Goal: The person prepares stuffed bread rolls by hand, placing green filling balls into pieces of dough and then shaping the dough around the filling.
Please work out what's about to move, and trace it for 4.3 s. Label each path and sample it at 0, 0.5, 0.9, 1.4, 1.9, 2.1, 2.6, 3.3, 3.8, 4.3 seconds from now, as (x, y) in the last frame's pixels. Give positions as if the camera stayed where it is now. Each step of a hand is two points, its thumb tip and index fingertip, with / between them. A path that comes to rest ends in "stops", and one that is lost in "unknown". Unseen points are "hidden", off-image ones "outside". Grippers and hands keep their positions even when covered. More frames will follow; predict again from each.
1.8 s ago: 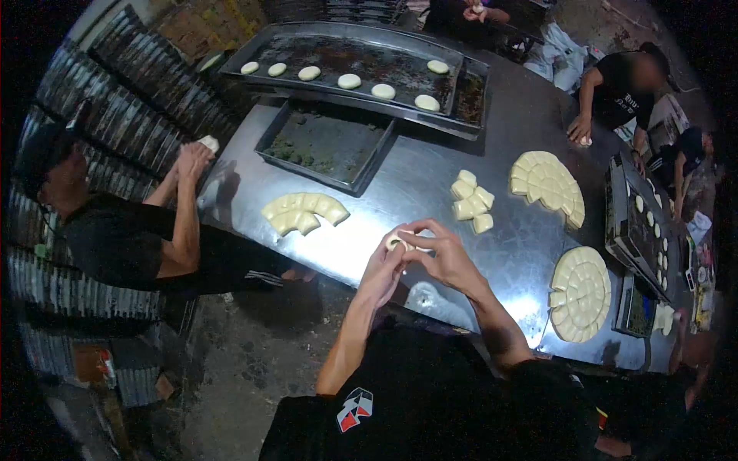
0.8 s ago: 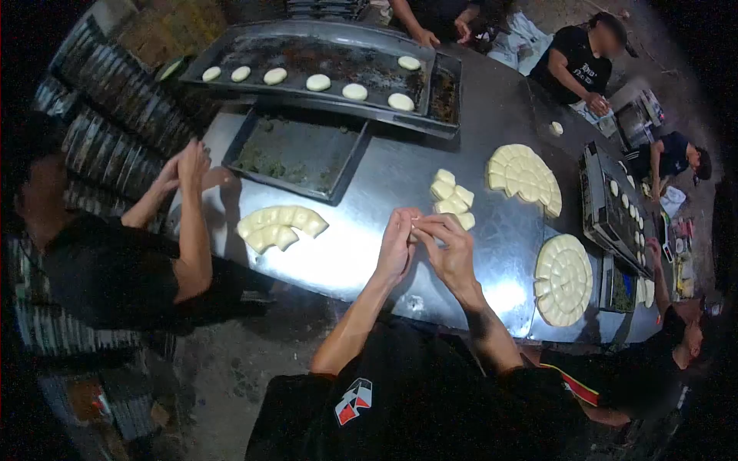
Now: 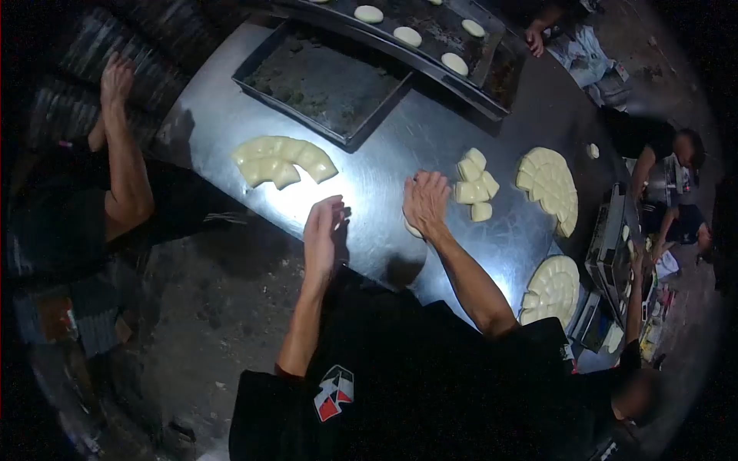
pale dough piece: (416, 222) (436, 194) (466, 38) stops
pale dough piece: hidden hidden hidden hidden (477, 194) (454, 201) (473, 206) (337, 247) (338, 217) (332, 186)
left hand: (321, 203)/(338, 199) (341, 203)/(346, 199) (313, 160)/(319, 158) (392, 145)/(396, 142) (478, 199)/(473, 191) (444, 204)/(439, 189) (468, 206)/(461, 193) (344, 255)/(336, 239) (340, 227)/(327, 211) (331, 180)/(334, 177)
right hand: (413, 180)/(421, 175) (446, 195)/(445, 183) (474, 39)/(475, 36) (459, 27)/(464, 32) (486, 232)/(488, 216) (487, 235)/(487, 215) (493, 226)/(490, 213) (347, 237)/(344, 238) (340, 169)/(330, 171) (337, 81)/(346, 64)

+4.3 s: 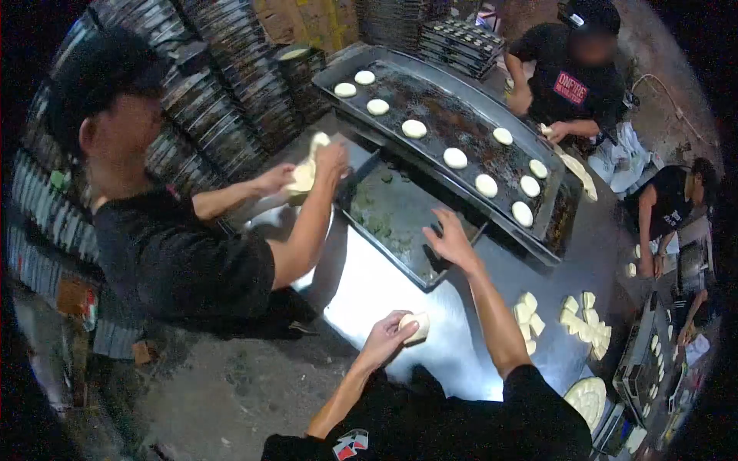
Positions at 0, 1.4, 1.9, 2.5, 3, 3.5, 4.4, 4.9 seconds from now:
pale dough piece: (414, 327) (385, 319) (390, 310) (389, 321) (404, 293) (486, 360) (482, 361) (496, 342)
green filling ball: hidden hidden hidden (396, 223) (414, 282) hidden hidden hidden
left hand: (415, 324)/(416, 318) (385, 317)/(386, 313) (381, 304)/(391, 302) (377, 317)/(387, 314) (394, 283)/(407, 282) (492, 360)/(493, 351) (481, 361)/(483, 354) (496, 335)/(499, 332)
right hand: (427, 229)/(434, 212) (408, 218)/(404, 207) (410, 237)/(406, 225) (397, 233)/(393, 220) (418, 292)/(419, 272) (491, 377)/(500, 355) (487, 380)/(490, 365) (500, 357)/(505, 347)

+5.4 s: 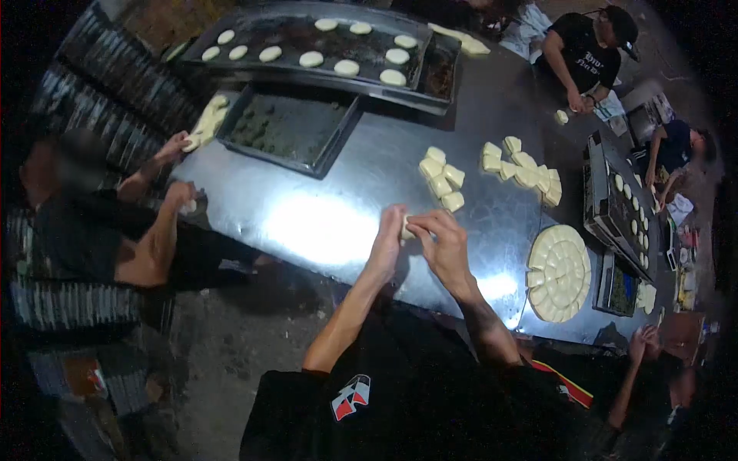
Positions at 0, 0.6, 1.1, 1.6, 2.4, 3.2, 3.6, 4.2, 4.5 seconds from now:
pale dough piece: (407, 228) (407, 234) (409, 238) (369, 51) (355, 44) stops
pale dough piece: hidden hidden hidden hidden (431, 171) (333, 227) (310, 218) (287, 205) (284, 214)
pale dough piece: hidden hidden hidden hidden hidden (353, 210) (336, 210) stops
left hand: (392, 211)/(405, 210) (288, 222)/(300, 219) (314, 224)/(324, 221) (281, 210)/(287, 209) (426, 170)/(421, 163) (326, 237)/(318, 223) (295, 212)/(295, 202) (263, 191)/(271, 190) (260, 197)/(269, 195)
right hand: (416, 228)/(412, 220) (383, 208)/(393, 201) (413, 236)/(415, 228) (369, 48)/(369, 40) (452, 224)/(449, 217) (354, 214)/(346, 205) (322, 187)/(322, 185) (321, 101)/(334, 103) (315, 118)/(327, 99)

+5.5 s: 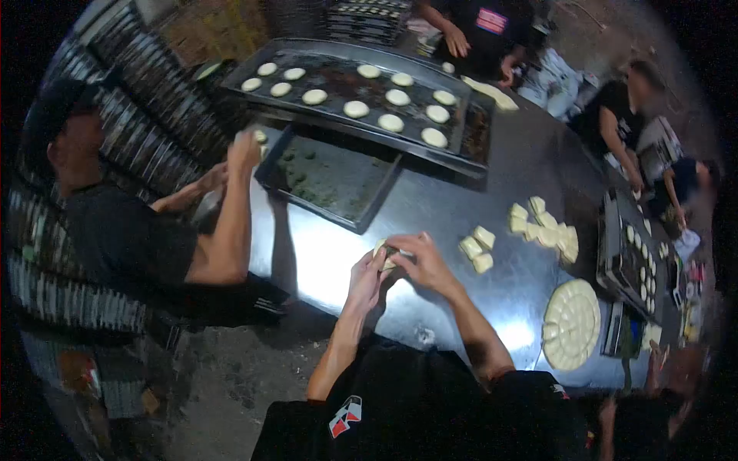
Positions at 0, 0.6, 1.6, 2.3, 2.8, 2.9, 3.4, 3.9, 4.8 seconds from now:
pale dough piece: (384, 256) (419, 280) (419, 252) (443, 284) (443, 284) (443, 284) (442, 283) (361, 69) (356, 85)
pale dough piece: (375, 265) (375, 265) (375, 265) (375, 265) (375, 265) (375, 265) (375, 263) (352, 260) (410, 259)
green filling ball: (390, 250) (425, 282) hidden hidden hidden hidden hidden hidden hidden
left hand: (379, 249)/(389, 246) (421, 287)/(421, 267) (415, 234)/(421, 237) (343, 297)/(349, 290) (328, 258)/(335, 251) (330, 255)/(337, 249) (383, 264)/(375, 259) (363, 260)/(360, 253) (415, 264)/(407, 252)
right hand: (395, 258)/(393, 239) (435, 280)/(431, 270) (429, 255)/(431, 241) (473, 237)/(482, 222) (450, 233)/(451, 231) (440, 240)/(450, 233) (445, 275)/(446, 265) (363, 69)/(364, 64) (424, 234)/(416, 249)

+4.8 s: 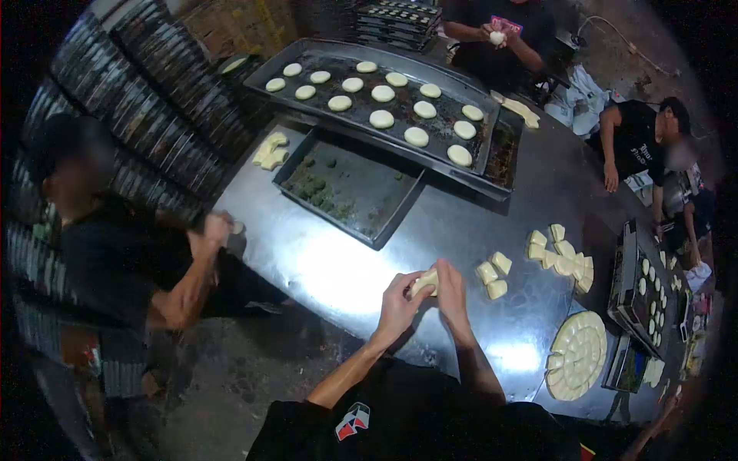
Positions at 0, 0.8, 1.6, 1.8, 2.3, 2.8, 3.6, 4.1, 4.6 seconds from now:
pale dough piece: (424, 284) (307, 241) (407, 271) (433, 299) (409, 299) (400, 256) (456, 325) (446, 315) (451, 318)
green filling ball: hidden (317, 185) (411, 268) (409, 276) (405, 293) hidden hidden hidden hidden
left hand: (429, 289)/(423, 276) (302, 242)/(313, 240) (407, 264)/(412, 257) (426, 294)/(427, 275) (397, 292)/(408, 277) (401, 254)/(403, 246) (425, 300)/(426, 291) (342, 297)/(360, 292) (374, 272)/(386, 269)
right hand: (442, 260)/(431, 273) (319, 187)/(312, 176) (418, 280)/(414, 255) (436, 301)/(432, 290) (419, 301)/(416, 287) (409, 263)/(407, 253) (456, 319)/(457, 316) (431, 291)/(443, 283) (454, 318)/(457, 307)

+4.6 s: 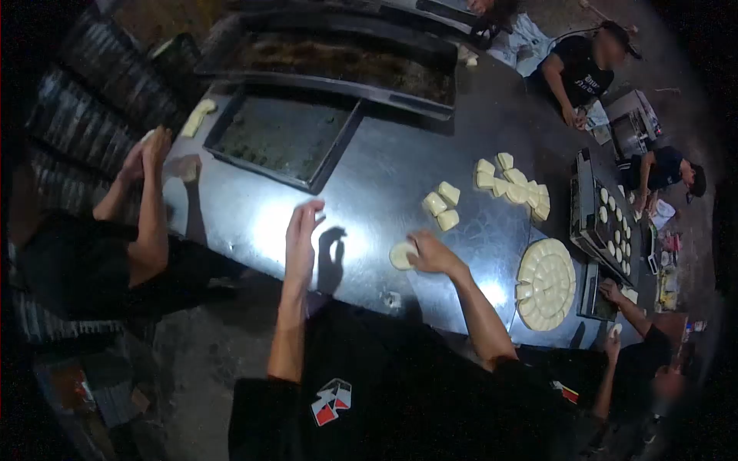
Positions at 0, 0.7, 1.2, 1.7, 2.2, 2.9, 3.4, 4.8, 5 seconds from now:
pale dough piece: (404, 255) (441, 79) (426, 91) stops
large deep stained metal pan: (340, 63) (340, 63) (324, 42) (316, 20) (312, 7) (332, 3) (332, 3) (324, 23) (306, 38)
bunch of green filling balls: hidden hidden hidden hidden hidden hidden (300, 110) (289, 130) (280, 110)
left hand: (309, 210)/(322, 206) (264, 254)/(271, 250) (272, 189)/(281, 190) (262, 224)/(268, 225) (269, 166)/(269, 157) (353, 31)/(349, 42) (339, 57)/(331, 62) (287, 107)/(284, 95) (282, 134)/(279, 122)
right hand: (407, 255)/(408, 244) (446, 81)/(447, 72) (387, 94)/(406, 97) (408, 24)/(426, 32) (401, 13)/(424, 25) (410, 17)/(423, 29) (406, 18)/(421, 28) (372, 66)/(389, 73) (356, 100)/(374, 106)

